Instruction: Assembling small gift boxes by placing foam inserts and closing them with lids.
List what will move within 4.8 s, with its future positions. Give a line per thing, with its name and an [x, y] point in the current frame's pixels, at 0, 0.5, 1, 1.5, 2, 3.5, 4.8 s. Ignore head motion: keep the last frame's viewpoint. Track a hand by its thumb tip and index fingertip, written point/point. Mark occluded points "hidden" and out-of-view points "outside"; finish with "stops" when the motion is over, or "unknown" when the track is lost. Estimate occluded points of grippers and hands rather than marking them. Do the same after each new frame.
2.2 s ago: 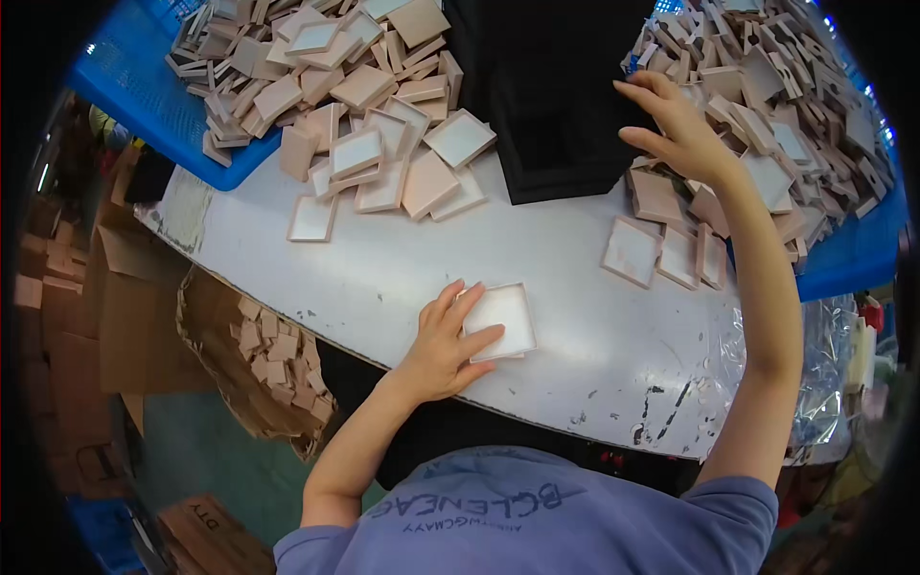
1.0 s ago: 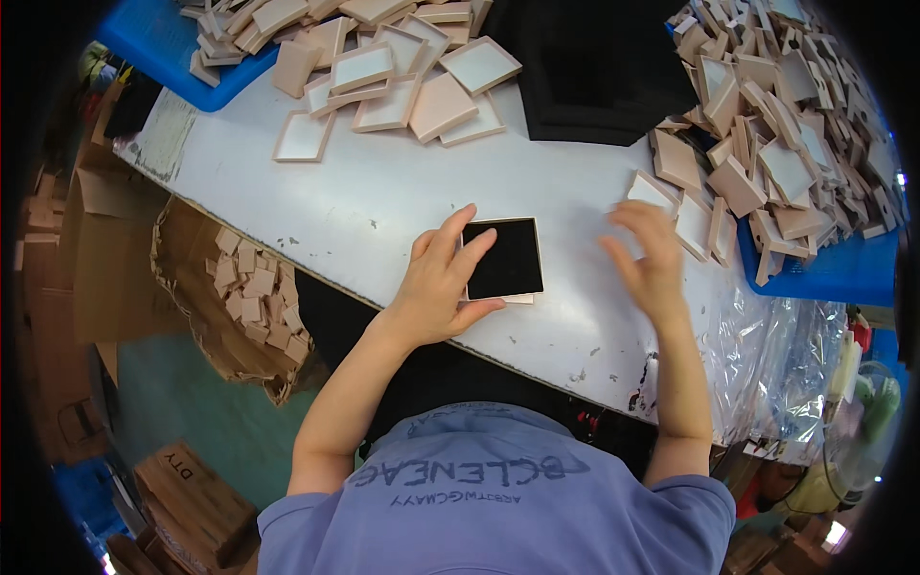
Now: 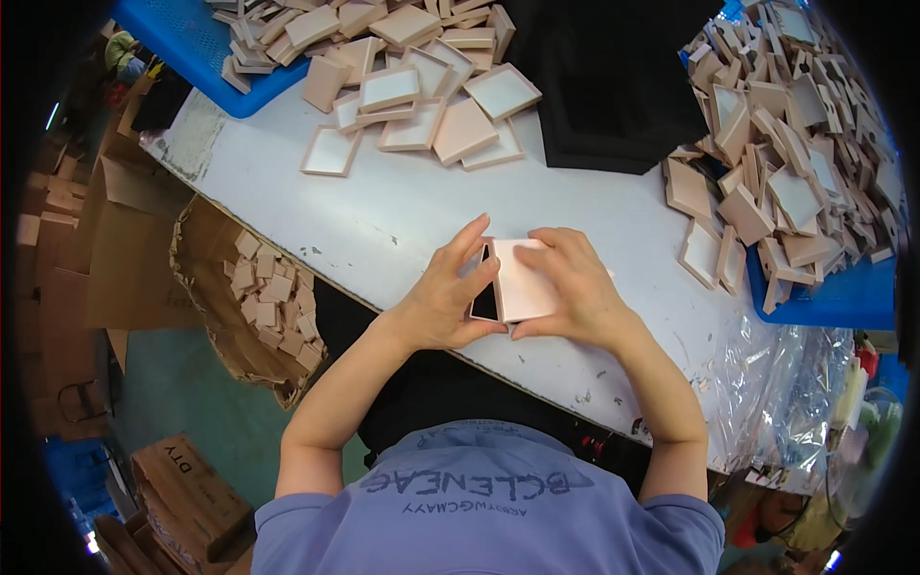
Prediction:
pink box base with white interior: [500, 285] [499, 282] [514, 289] [523, 285] stops
pink box lid: [526, 280] [535, 263] [514, 283] [526, 280] [526, 280] hidden hidden
pink box base with white interior: [331, 151] [331, 151] [331, 151] [336, 146] [466, 227] [523, 278] [535, 319]
pink box lid: [687, 188] [687, 188] [687, 188] [687, 188] [687, 188] [531, 272] [539, 280]
pink box base with white interior: [411, 126] [411, 126] [411, 126] [411, 126] [411, 126] [411, 126] [471, 171]
left hand: [501, 329]/[509, 263] [508, 319]/[505, 243] [508, 324]/[515, 248] [354, 175]/[327, 161] [467, 268]/[422, 195] [518, 320]/[509, 229] [447, 228]/[444, 219]
right hand: [518, 333]/[522, 256] [515, 324]/[526, 250] [504, 335]/[503, 266] [689, 129]/[686, 114] [677, 173]/[682, 158] [548, 316]/[518, 263] [674, 110]/[687, 125]

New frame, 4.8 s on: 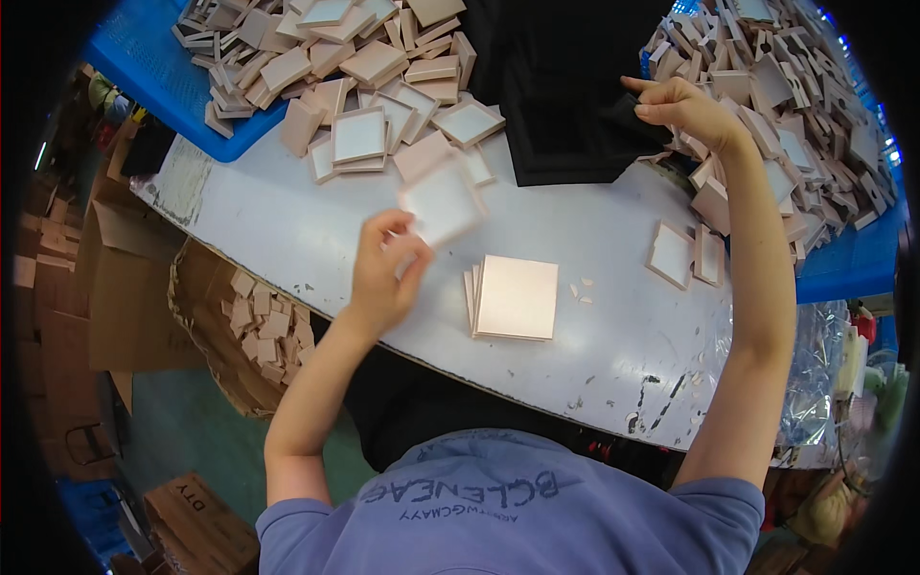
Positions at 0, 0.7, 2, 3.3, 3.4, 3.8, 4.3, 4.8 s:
pink box base with white interior: [441, 203] [505, 304] [509, 299] [521, 299] [521, 299] hidden hidden hidden
black foam insert: [621, 109] [530, 268] hidden hidden hidden hidden hidden hidden
pink box lid: [670, 254] [670, 254] [521, 285] [524, 293] [524, 293] hidden hidden hidden
pink box base with white interior: [421, 154] [421, 154] [421, 154] [473, 187] [486, 213] [515, 338] [520, 299] [525, 298]
black foam insert: hidden hidden hidden [643, 111] [656, 109] [538, 280] [598, 226] [524, 296]
left hand: [426, 258]/[422, 251] [516, 344]/[487, 246] [513, 348]/[484, 245] [482, 214]/[460, 135] [489, 251]/[474, 172] [513, 329]/[505, 255] [530, 357]/[495, 233] [528, 360]/[498, 250]
right hand: [633, 116]/[648, 128] [544, 313]/[538, 300] [537, 293]/[532, 243] [641, 141]/[636, 120] [652, 144]/[648, 122] [549, 322]/[539, 311] [600, 291]/[594, 274] [567, 331]/[560, 313]

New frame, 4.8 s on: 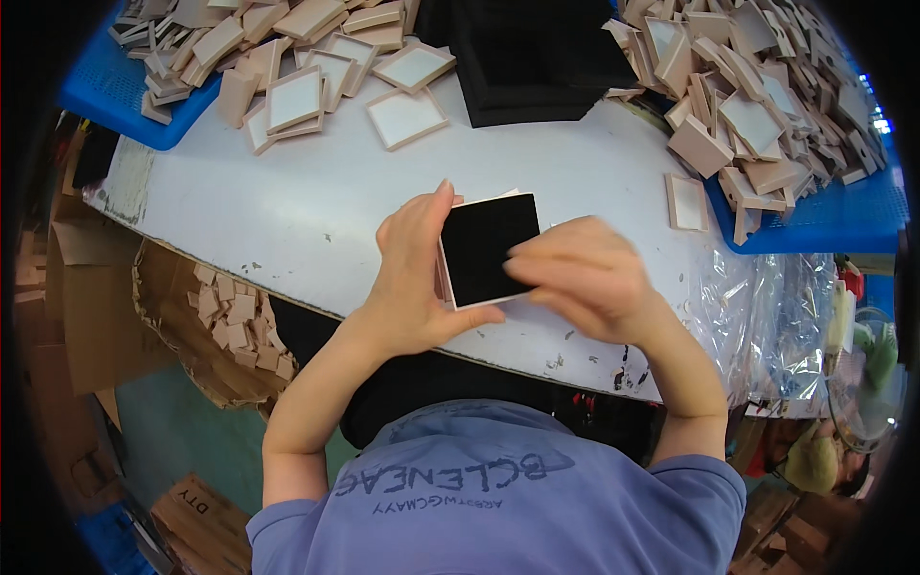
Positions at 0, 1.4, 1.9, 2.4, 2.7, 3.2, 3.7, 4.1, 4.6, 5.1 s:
closed pink gift box: hidden hidden [485, 296] [420, 294] [191, 367] hidden hidden hidden hidden hidden
pink box base with white interior: hidden hidden [490, 288] [419, 281] [203, 356] hidden hidden hidden hidden hidden
pink box base with white interior: hidden hidden [485, 281] [400, 278] [209, 349] hidden hidden hidden hidden hidden
pink box base with white interior: hidden hidden [490, 268] [398, 265] [218, 342] hidden hidden hidden hidden hidden
pink box base with white interior: [489, 252] [480, 245] [483, 242] [369, 253] [229, 334] hidden hidden hidden hidden hidden
pink box lid: [687, 203] [471, 237] [473, 235] [334, 257] [219, 336] hidden hidden hidden hidden hidden
pink box base with white interior: [295, 99] [295, 99] [295, 99] [295, 99] [295, 99] [295, 99] [294, 91] [412, 217] [456, 252] [465, 249]
black foam insert: hidden hidden hidden hidden hidden hidden [640, 24] [588, 317] [465, 239] [466, 248]
left hand: [500, 321]/[455, 197] [480, 291]/[458, 191] [470, 299]/[470, 222] [431, 316]/[358, 255] [229, 348]/[212, 353] [352, 175]/[312, 131] [312, 115]/[298, 126] [411, 259]/[395, 253] [464, 290]/[424, 198] [457, 289]/[471, 222]
right hand: [543, 286]/[533, 265] [508, 310]/[479, 221] [502, 318]/[491, 212] [484, 327]/[506, 204] [463, 317]/[446, 236] [584, 96]/[583, 42] [647, 58]/[638, 40] [616, 328]/[612, 330] [492, 283]/[472, 273] [693, 140]/[706, 121]

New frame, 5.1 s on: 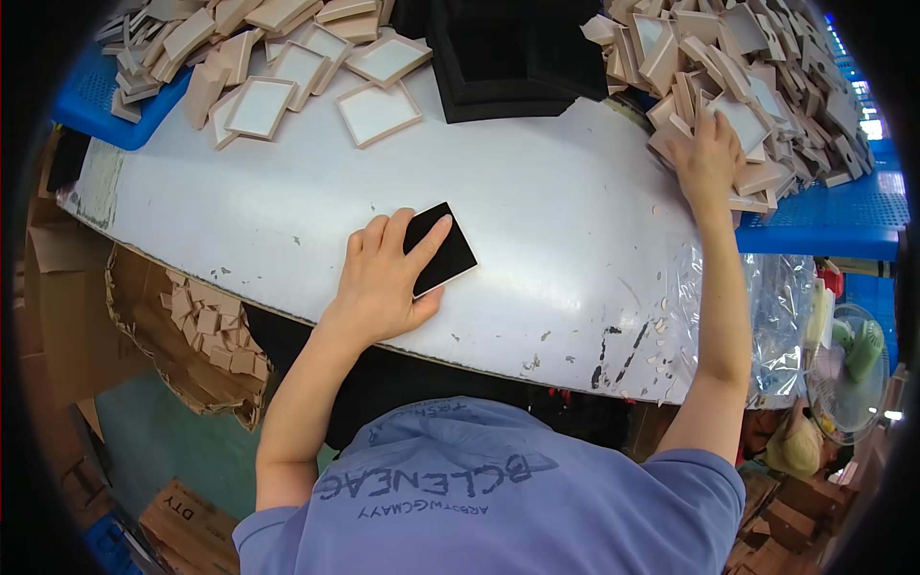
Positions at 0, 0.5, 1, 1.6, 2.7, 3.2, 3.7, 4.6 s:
pink box base with white interior: [437, 250] [430, 248] [437, 246] [452, 264] stops
pink box lid: [676, 144] [530, 221] [444, 238] [449, 245] hidden hidden hidden hidden
pink box base with white interior: [378, 112] [378, 112] [378, 112] [378, 112] [451, 254] [454, 267] [450, 270] [441, 280]
black foam insert: hidden hidden hidden hidden [473, 206] [495, 208] [453, 266] hidden
pink box lid: hidden [567, 159] [567, 159] [567, 159] [567, 159] [567, 159] [567, 159] [457, 270]
black foam insert: hidden hidden hidden hidden [471, 196] [457, 161] stops
left hand: [430, 290]/[444, 222] [428, 291]/[407, 230] [438, 284]/[422, 208] [431, 249]/[419, 166] [459, 299]/[420, 214] [460, 316]/[421, 231] [456, 315]/[432, 233] [457, 318]/[435, 222]
right hand: [671, 138]/[685, 119] [541, 204]/[542, 175] [452, 294]/[444, 216] [494, 201]/[496, 144] [506, 239]/[492, 225] [514, 255]/[503, 231] [500, 253]/[496, 239] [482, 248]/[488, 218]

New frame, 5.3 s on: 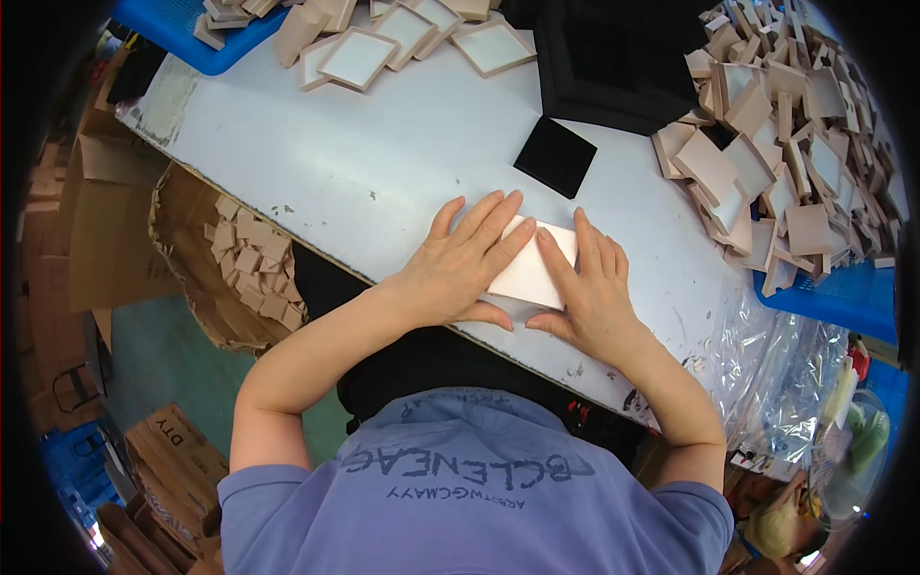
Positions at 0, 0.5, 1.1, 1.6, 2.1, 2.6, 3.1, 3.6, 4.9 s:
pink box base with white interior: [358, 59] [354, 58] [535, 263] [539, 264] [534, 260] [535, 266] [537, 266] hidden hidden
black foam insert: [555, 157] [553, 155] [560, 256] [542, 259] [515, 290] hidden hidden hidden hidden
pink box lid: [706, 167] [706, 167] [706, 167] [700, 160] [550, 245] [537, 262] [542, 262] hidden hidden
pink box base with white interior: [316, 65] [316, 65] [316, 65] [316, 65] [316, 65] [316, 65] [330, 80] [549, 266] [542, 262]
black foam insert: hidden [544, 169] [544, 169] [544, 169] [544, 169] [544, 169] [545, 173] [573, 202] hidden
pink box lid: hidden hidden hidden hidden [717, 198] [717, 198] [717, 198] [717, 198] [547, 256]
left hand: [500, 325]/[528, 225] [373, 91]/[356, 79] [527, 308]/[520, 264] [521, 303]/[554, 275] [524, 304]/[541, 231] [518, 313]/[537, 226] [325, 113]/[314, 103] [529, 317]/[517, 286] [528, 306]/[543, 214]
right hand: [535, 319]/[544, 239] [555, 187]/[563, 166] [575, 298]/[562, 281] [686, 168]/[712, 147] [545, 295]/[559, 222] [530, 316]/[532, 247] [584, 198]/[566, 178] [609, 243]/[605, 223] [547, 237]/[556, 195]

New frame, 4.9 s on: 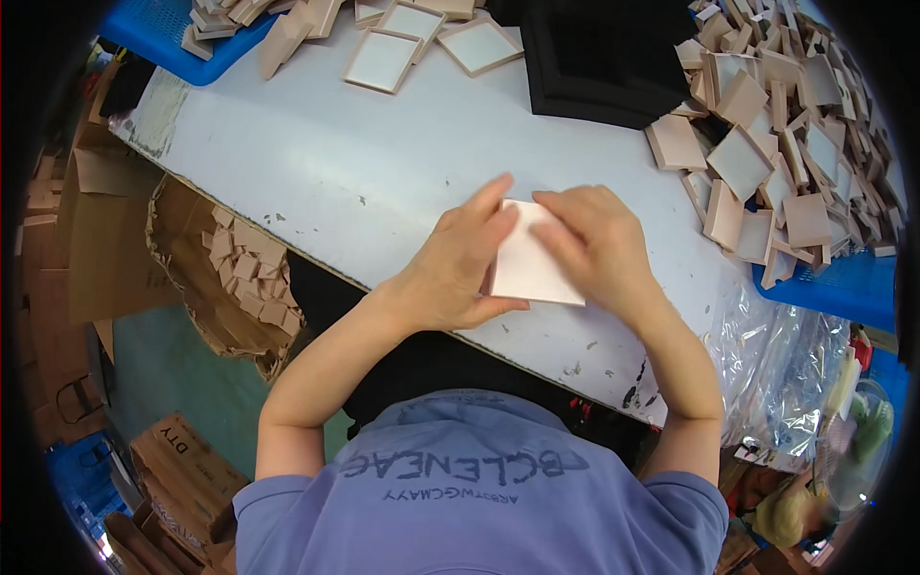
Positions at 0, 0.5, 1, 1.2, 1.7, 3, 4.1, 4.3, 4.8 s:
pink box base with white interior: [381, 60] [381, 60] [396, 71] [470, 117] [550, 256] [545, 262] [541, 262] [541, 262] hidden
black foam insert: hidden hidden hidden [640, 69] [602, 173] [530, 281] hidden hidden hidden
pink box lid: [674, 144] [674, 144] [674, 144] [674, 144] [674, 144] [566, 225] [545, 259] [545, 259] hidden
pink box base with white interior: [411, 24] [411, 24] [411, 24] [411, 24] [411, 24] [411, 24] [432, 62] [548, 126] [560, 256]
black foam insert: hidden hidden hidden hidden hidden hidden hidden [672, 77] [563, 242]
left hand: [520, 306]/[530, 214] [514, 301]/[529, 213] [392, 107]/[380, 105] [446, 181]/[432, 175] [526, 312]/[523, 257] [530, 313]/[527, 214] [428, 97]/[418, 81] [494, 188]/[480, 181] [538, 306]/[529, 198]
right hand: [537, 235]/[544, 193] [567, 230]/[581, 159] [658, 79]/[655, 77] [660, 70]/[664, 78] [624, 207]/[614, 184] [564, 284]/[584, 205] [661, 95]/[658, 76] [687, 91]/[683, 83] [580, 303]/[571, 283]

